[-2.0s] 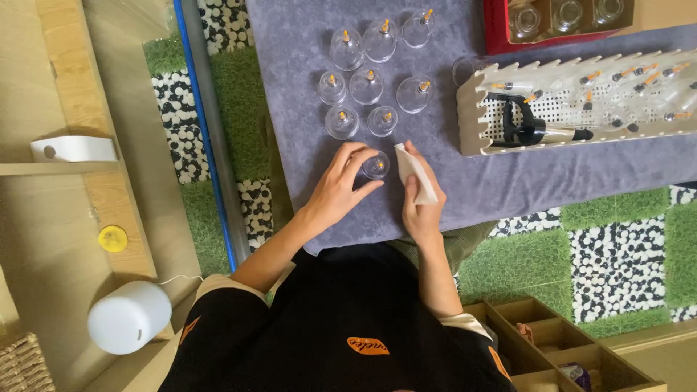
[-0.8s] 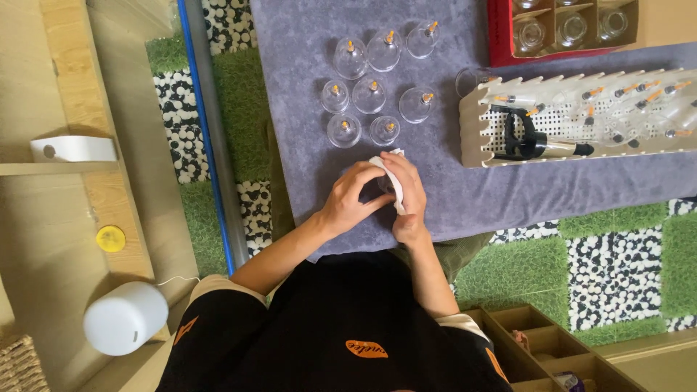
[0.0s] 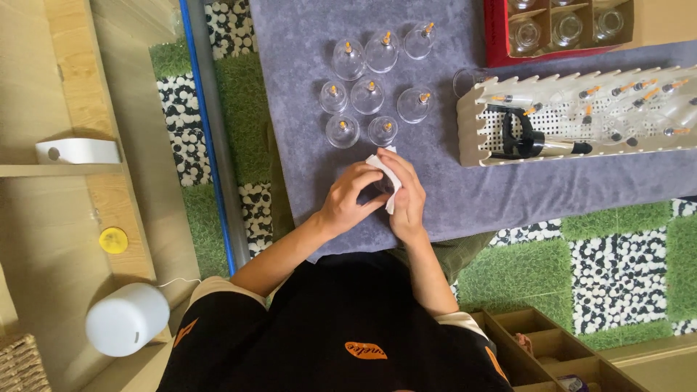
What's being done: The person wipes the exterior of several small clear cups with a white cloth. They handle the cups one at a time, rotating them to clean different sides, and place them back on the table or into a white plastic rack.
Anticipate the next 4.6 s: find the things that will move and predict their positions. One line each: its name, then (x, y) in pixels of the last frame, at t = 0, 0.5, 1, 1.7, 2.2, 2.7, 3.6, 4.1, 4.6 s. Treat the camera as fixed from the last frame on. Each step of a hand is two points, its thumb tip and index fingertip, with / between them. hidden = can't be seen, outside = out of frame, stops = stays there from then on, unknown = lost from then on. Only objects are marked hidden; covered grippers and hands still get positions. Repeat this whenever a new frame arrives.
small clear cup with orange valve: (380, 185) (382, 177) (382, 166) (380, 172) (385, 179) (386, 193) (383, 186) (374, 172) (376, 174)
white cloth: (389, 177) (395, 178) (401, 185) (400, 180) (410, 191) (402, 202) (403, 197) (394, 185) (387, 185)
left hand: (392, 192)/(382, 172) (390, 188)/(376, 170) (375, 173)/(375, 164) (387, 183)/(372, 148) (390, 192)/(383, 150) (390, 203)/(395, 160) (381, 195)/(381, 151) (373, 184)/(368, 145) (377, 188)/(376, 147)
right hand: (406, 193)/(383, 158) (413, 193)/(383, 159) (415, 181)/(391, 152) (405, 178)/(393, 157) (440, 184)/(387, 169) (422, 189)/(375, 188) (415, 189)/(383, 179) (399, 185)/(386, 163) (378, 195)/(387, 162)

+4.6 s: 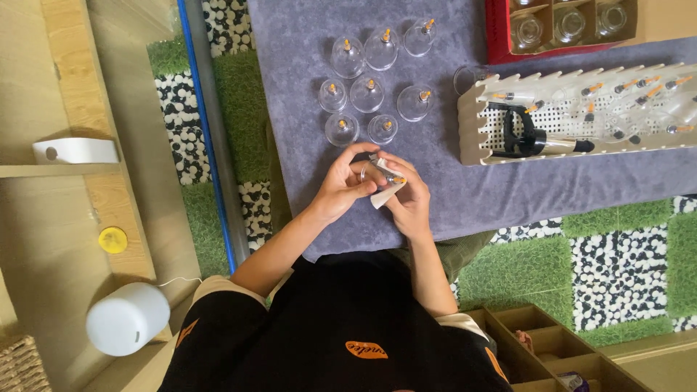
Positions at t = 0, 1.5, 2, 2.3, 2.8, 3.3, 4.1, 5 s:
small clear cup with orange valve: (377, 174) (406, 182) (403, 181) (404, 182) (405, 179) (395, 172) (380, 165) (383, 189)
white cloth: (388, 185) (421, 184) (416, 180) (417, 182) (420, 180) (410, 169) (410, 173) (395, 180)
left hand: (377, 188)/(376, 146) (398, 200)/(388, 162) (400, 195)/(398, 171) (401, 199)/(393, 170) (401, 193)/(397, 163) (392, 184)/(383, 169) (381, 179)/(389, 180) (395, 198)/(397, 189)
right hand: (379, 195)/(387, 162) (413, 181)/(414, 166) (400, 182)/(404, 158) (406, 182)/(409, 162) (406, 181)/(412, 157) (398, 171)/(407, 142) (390, 173)/(408, 159) (401, 208)/(397, 162)

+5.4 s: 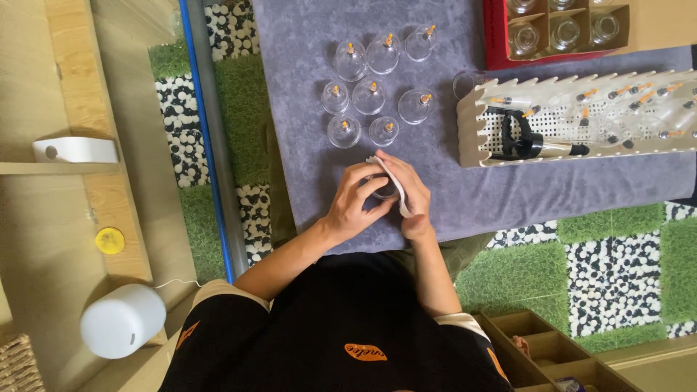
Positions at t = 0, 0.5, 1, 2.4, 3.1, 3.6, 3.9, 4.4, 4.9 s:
small clear cup with orange valve: (382, 185) (388, 183) (390, 180) (403, 196) (400, 205) (397, 198) (396, 196) (388, 204) (419, 183)
white cloth: (394, 182) (385, 167) (400, 181) (402, 188) (396, 200) (393, 199) (392, 197) (384, 203) (416, 184)
left hand: (396, 192)/(389, 178) (395, 197)/(389, 187) (395, 191)/(403, 179) (403, 203)/(385, 169) (397, 208)/(383, 158) (393, 204)/(383, 157) (395, 198)/(381, 152) (387, 192)/(380, 157) (397, 200)/(383, 155)
right hand: (429, 230)/(384, 162) (402, 188)/(391, 155) (405, 175)/(396, 160) (403, 186)/(399, 171) (402, 202)/(393, 195) (396, 190)/(386, 182) (394, 190)/(384, 178) (383, 195)/(372, 184) (414, 175)/(417, 157)

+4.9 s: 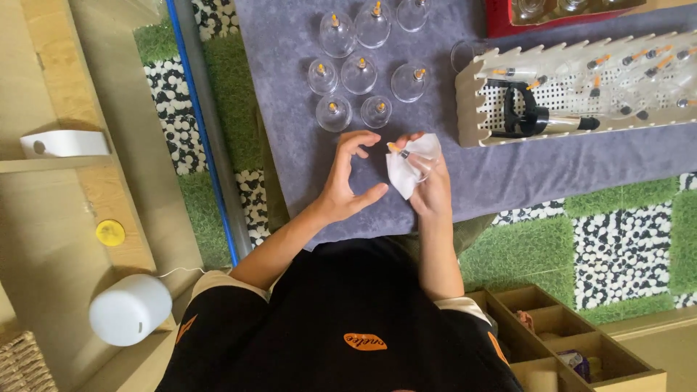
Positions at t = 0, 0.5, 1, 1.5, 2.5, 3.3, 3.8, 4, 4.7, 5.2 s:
small clear cup with orange valve: (415, 163) (389, 175) (388, 177) (383, 183) (388, 169) (378, 155) (368, 157) (365, 154) (369, 156) (381, 159)
white cloth: (412, 166) (386, 175) (384, 180) (383, 181) (398, 169) (408, 154) (387, 151) (383, 158) (375, 162) (392, 164)
left hand: (389, 184)/(373, 137) (387, 180)/(370, 133) (385, 182)/(372, 135) (384, 181)/(371, 135) (393, 177)/(398, 160) (384, 169)/(373, 145) (379, 165)/(367, 140) (377, 162)/(362, 134) (377, 166)/(358, 131) (389, 173)/(388, 148)
right hand: (409, 156)/(412, 136) (382, 169)/(377, 149) (381, 172)/(371, 157) (373, 177)/(366, 157) (388, 161)/(388, 143) (419, 159)/(406, 140) (389, 172)/(389, 140) (383, 181)/(401, 140) (376, 185)/(390, 137) (400, 167)/(406, 138)

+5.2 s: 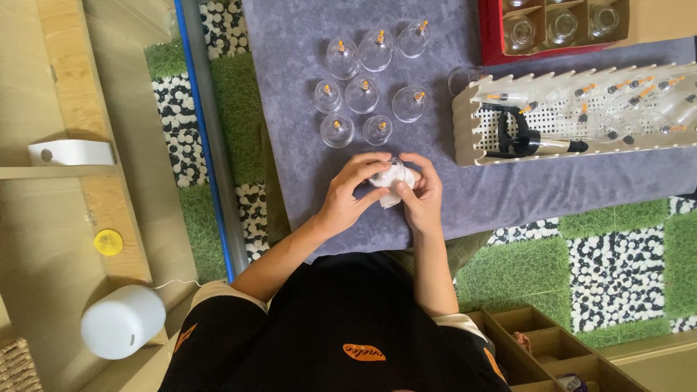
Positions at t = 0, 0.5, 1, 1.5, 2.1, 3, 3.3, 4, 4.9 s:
small clear cup with orange valve: (383, 174) (375, 172) (364, 169) (369, 171) (364, 163) (370, 166) (370, 170) (385, 186) (394, 185)
white cloth: (393, 180) (407, 178) (413, 152) (402, 161) (370, 173) (374, 181) (378, 174) (389, 190) (399, 190)
left hand: (391, 187)/(391, 163) (384, 181)/(373, 159) (368, 176)/(355, 153) (377, 180)/(364, 154) (365, 173)/(350, 144) (371, 178)/(352, 144) (375, 183)/(358, 148) (390, 206)/(380, 164) (389, 197)/(380, 160)
right hand: (401, 182)/(407, 156) (437, 175)/(428, 152) (424, 173)/(442, 152) (416, 176)/(436, 147) (379, 212)/(392, 150) (401, 201)/(396, 152) (391, 178)/(401, 160) (379, 177)/(385, 170) (385, 174)/(388, 173)

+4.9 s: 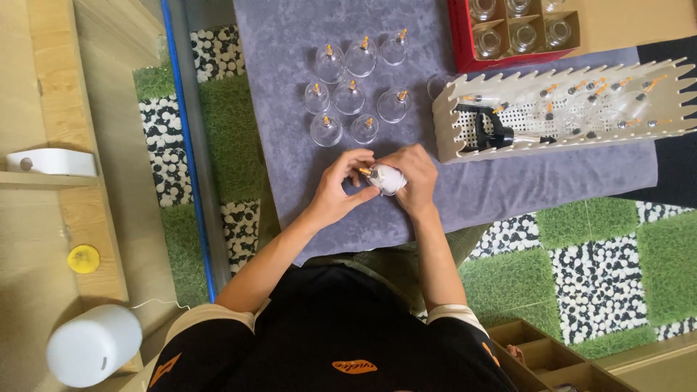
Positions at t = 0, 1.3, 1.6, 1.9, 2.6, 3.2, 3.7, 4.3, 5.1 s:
small clear cup with orange valve: (383, 179) (341, 156) stops
white cloth: (389, 180) (384, 168) (385, 174) (385, 174) (392, 186) (412, 179) (406, 183) (396, 196) (369, 173)
small clear cup with orange valve: hidden hidden hidden hidden hidden hidden hidden (624, 106) (393, 165)
left hand: (380, 189)/(370, 154) (355, 162)/(346, 142) (353, 161)/(345, 137) (354, 160)/(345, 138) (352, 161)/(341, 144) (392, 203)/(404, 190) (390, 203)/(397, 201) (379, 197)/(378, 193) (367, 186)/(361, 168)
right hand: (375, 164)/(378, 165) (392, 160)/(393, 154) (395, 159)/(396, 163) (394, 158)/(395, 162) (398, 169)/(404, 178) (545, 148)/(550, 143) (586, 99)/(634, 77) (599, 104)/(630, 86) (391, 170)/(410, 151)

